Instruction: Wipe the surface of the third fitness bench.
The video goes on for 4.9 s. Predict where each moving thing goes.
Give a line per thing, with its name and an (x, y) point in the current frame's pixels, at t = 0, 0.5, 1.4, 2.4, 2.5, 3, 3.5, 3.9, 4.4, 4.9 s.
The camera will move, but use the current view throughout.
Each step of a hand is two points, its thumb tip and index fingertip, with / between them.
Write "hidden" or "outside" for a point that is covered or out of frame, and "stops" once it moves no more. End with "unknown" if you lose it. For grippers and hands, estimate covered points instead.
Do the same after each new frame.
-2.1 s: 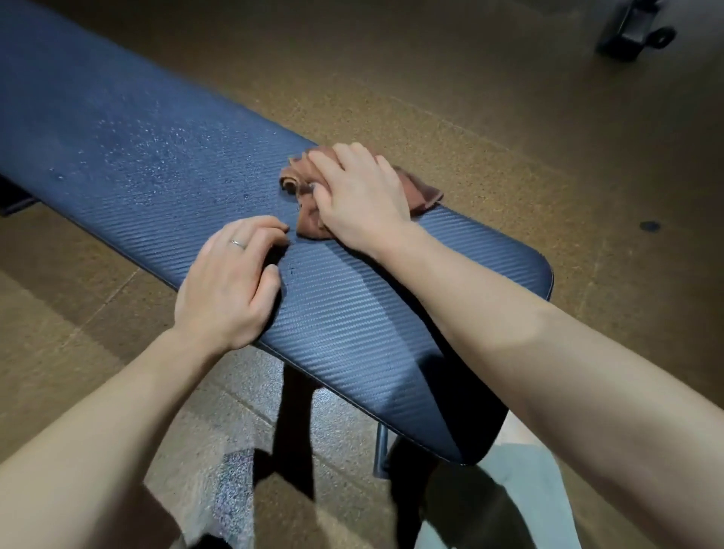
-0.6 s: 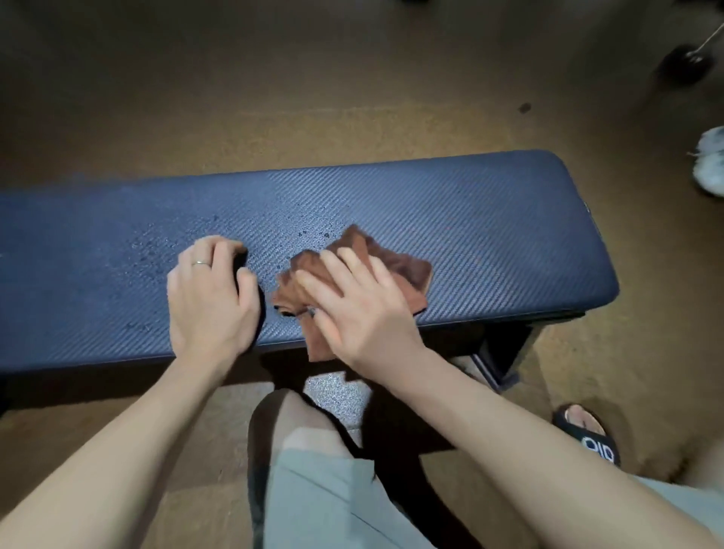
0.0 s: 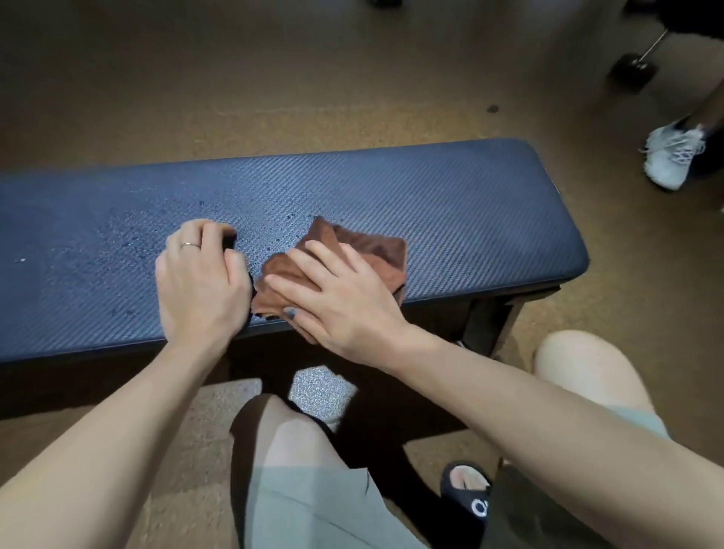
brown cleaning cloth: (337, 272) (413, 269) (294, 209) (393, 162) (418, 162) (278, 172) (280, 196) (339, 276) (221, 287) (191, 307)
left hand: (226, 252)/(227, 238) (227, 251)/(229, 238) (220, 255)/(224, 240) (220, 258)/(222, 242) (223, 257)/(223, 242) (221, 260)/(221, 245) (216, 250)/(217, 239) (74, 260)/(84, 259) (69, 271)/(89, 270) (64, 271)/(88, 268)
right hand: (293, 309)/(277, 276) (394, 302)/(358, 295) (267, 226)/(239, 204) (371, 158)/(356, 144) (398, 162)/(385, 146) (260, 171)/(239, 157) (250, 216)/(234, 198) (304, 303)/(291, 273) (190, 317)/(182, 284) (131, 337)/(135, 303)

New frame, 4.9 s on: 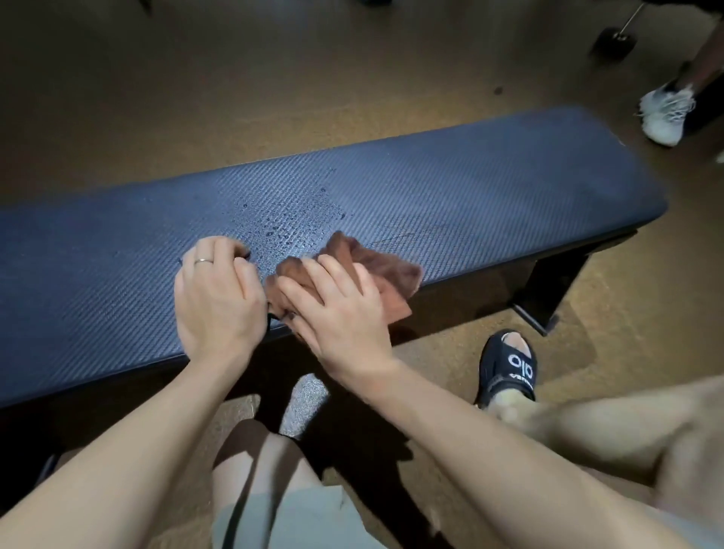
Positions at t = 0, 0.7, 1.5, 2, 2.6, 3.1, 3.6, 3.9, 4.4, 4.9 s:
brown cleaning cloth: (343, 283) (342, 256) (368, 261) (334, 265) (312, 175) (218, 187) (392, 149) (256, 178) (381, 174) (379, 272)
left hand: (236, 261)/(244, 259) (232, 264)/(239, 255) (233, 260)/(238, 256) (179, 277)/(180, 281) (177, 294)/(177, 281) (180, 297)/(177, 281) (180, 296)/(178, 284) (182, 295)/(178, 282) (179, 294)/(176, 280) (172, 292)/(176, 280)
right hand: (298, 316)/(290, 287) (305, 279)/(284, 246) (345, 285)/(327, 254) (294, 300)/(278, 268) (285, 170)/(280, 156) (170, 182)/(177, 174) (356, 136)/(369, 141) (207, 169)/(216, 166) (343, 184)/(337, 165) (364, 309)/(335, 283)

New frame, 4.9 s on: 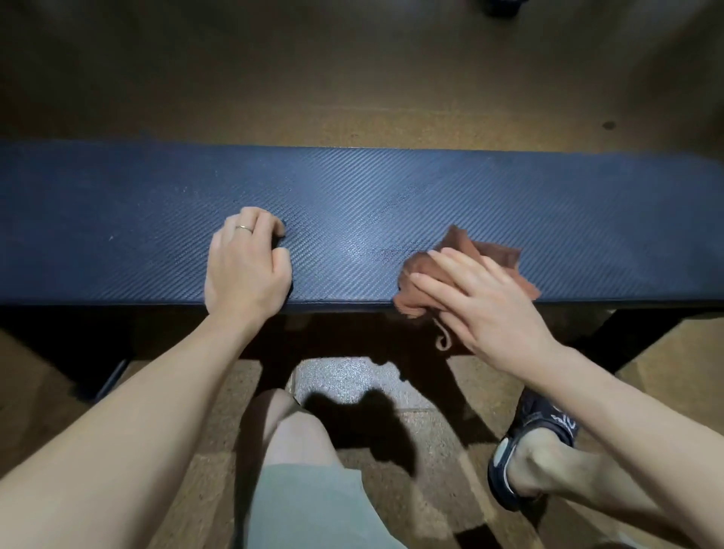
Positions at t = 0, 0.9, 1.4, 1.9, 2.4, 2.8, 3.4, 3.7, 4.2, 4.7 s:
brown cleaning cloth: (462, 277) (447, 200) (410, 170) (337, 173) (417, 237) (339, 235) (287, 160) (343, 161) (256, 161) (215, 159)
left hand: (274, 246)/(278, 237) (238, 237)/(237, 235) (233, 244)/(237, 232) (236, 243)/(239, 233) (235, 242)/(238, 235) (234, 242)/(238, 233) (231, 247)/(234, 232) (231, 245)/(233, 235) (225, 246)/(230, 238) (132, 243)/(132, 247)
right hand: (438, 309)/(416, 276) (409, 199)/(405, 176) (390, 159)/(376, 145) (303, 178)/(296, 163) (387, 249)/(377, 219) (310, 251)/(288, 230) (264, 145)/(255, 140) (318, 145)/(314, 139) (234, 151)/(224, 140) (178, 154)/(185, 146)

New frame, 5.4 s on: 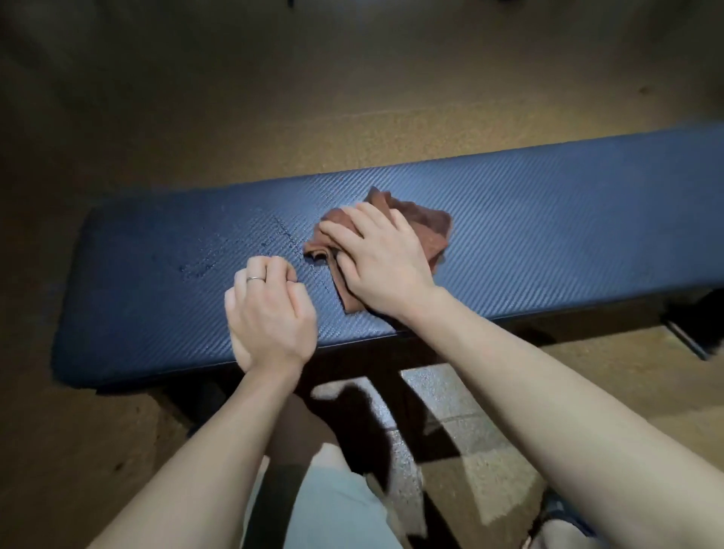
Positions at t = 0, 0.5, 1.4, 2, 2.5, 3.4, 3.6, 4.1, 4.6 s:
brown cleaning cloth: (379, 241) (421, 289) (540, 276) (483, 250) (410, 282) (252, 244) (243, 217) (371, 180) (255, 198)
left hand: (288, 285)/(292, 286) (278, 286)/(289, 288) (280, 286)/(289, 289) (276, 289)/(288, 291) (290, 275)/(290, 280) (182, 293)/(180, 282) (178, 293)/(177, 281) (176, 296)/(179, 285) (170, 300)/(173, 288)
right hand: (344, 257)/(332, 234) (393, 307)/(385, 272) (509, 287)/(513, 251) (460, 250)/(444, 223) (372, 303)/(363, 274) (219, 271)/(208, 262) (208, 230)/(201, 221) (341, 165)/(345, 162) (229, 187)/(229, 181)

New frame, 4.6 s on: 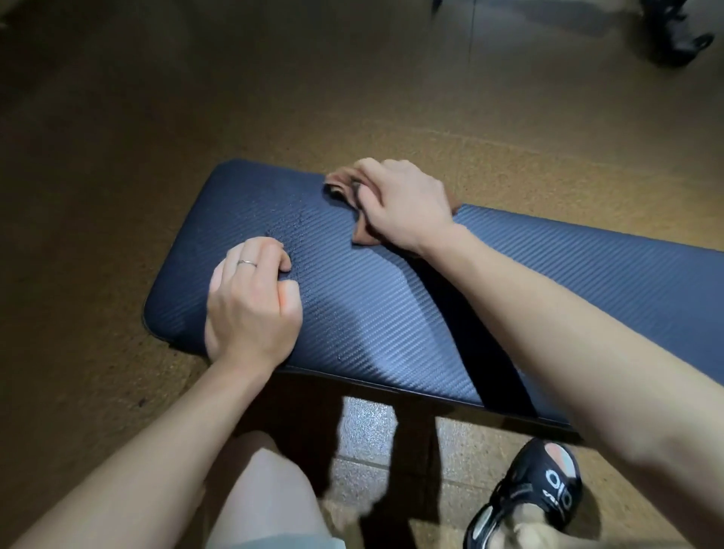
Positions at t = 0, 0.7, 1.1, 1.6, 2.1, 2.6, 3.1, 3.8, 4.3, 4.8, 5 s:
brown cleaning cloth: (381, 205) (329, 194) (349, 306) (331, 308) (317, 232) (287, 251) (342, 197) (297, 184) (240, 175) (269, 299) (225, 223)
left hand: (276, 284)/(282, 273) (274, 277)/(282, 267) (196, 256)/(201, 255) (186, 261)/(197, 259) (182, 263)/(196, 258) (177, 262)/(194, 259) (181, 266)/(194, 258) (183, 265)/(194, 258) (188, 265)/(194, 257) (148, 303)/(161, 274) (154, 302)/(164, 273)
right hand: (363, 187)/(362, 179) (305, 199)/(299, 182) (317, 347)/(296, 316) (303, 346)/(284, 314) (274, 239)/(274, 221) (253, 272)/(242, 252) (324, 190)/(316, 175) (280, 173)/(281, 167) (197, 162)/(206, 157) (253, 343)/(223, 324) (196, 246)/(189, 233)

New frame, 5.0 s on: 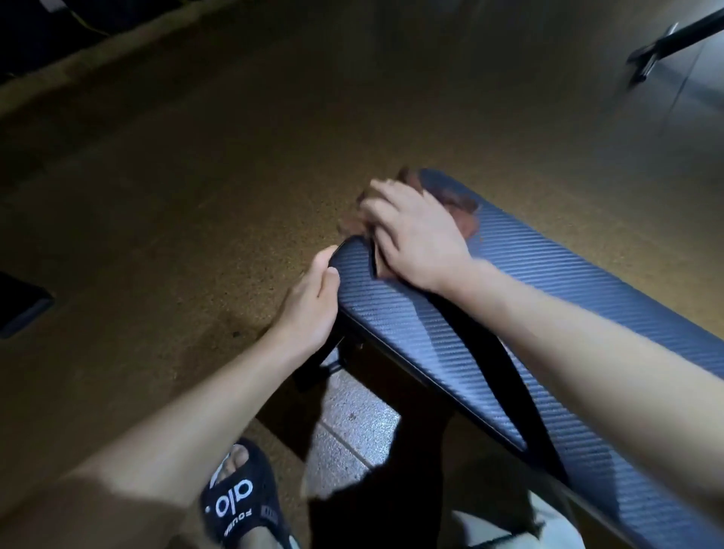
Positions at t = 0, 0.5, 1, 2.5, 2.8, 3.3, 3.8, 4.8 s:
brown cleaning cloth: (409, 222) (419, 297) (424, 306) (451, 187) (472, 205) (448, 197) (415, 316) (375, 217)
left hand: (328, 265)/(340, 243) (334, 267)/(342, 244) (327, 254)/(343, 247) (332, 259)/(342, 246) (333, 259)/(342, 246) (330, 255)/(349, 247) (299, 265)/(335, 265) (303, 266)/(340, 281)
right hand: (380, 232)/(372, 217) (389, 316)/(373, 293) (392, 328)/(376, 302) (429, 161)/(434, 165) (458, 189)/(460, 180) (411, 190)/(415, 182) (394, 365)/(367, 344) (337, 224)/(360, 222)

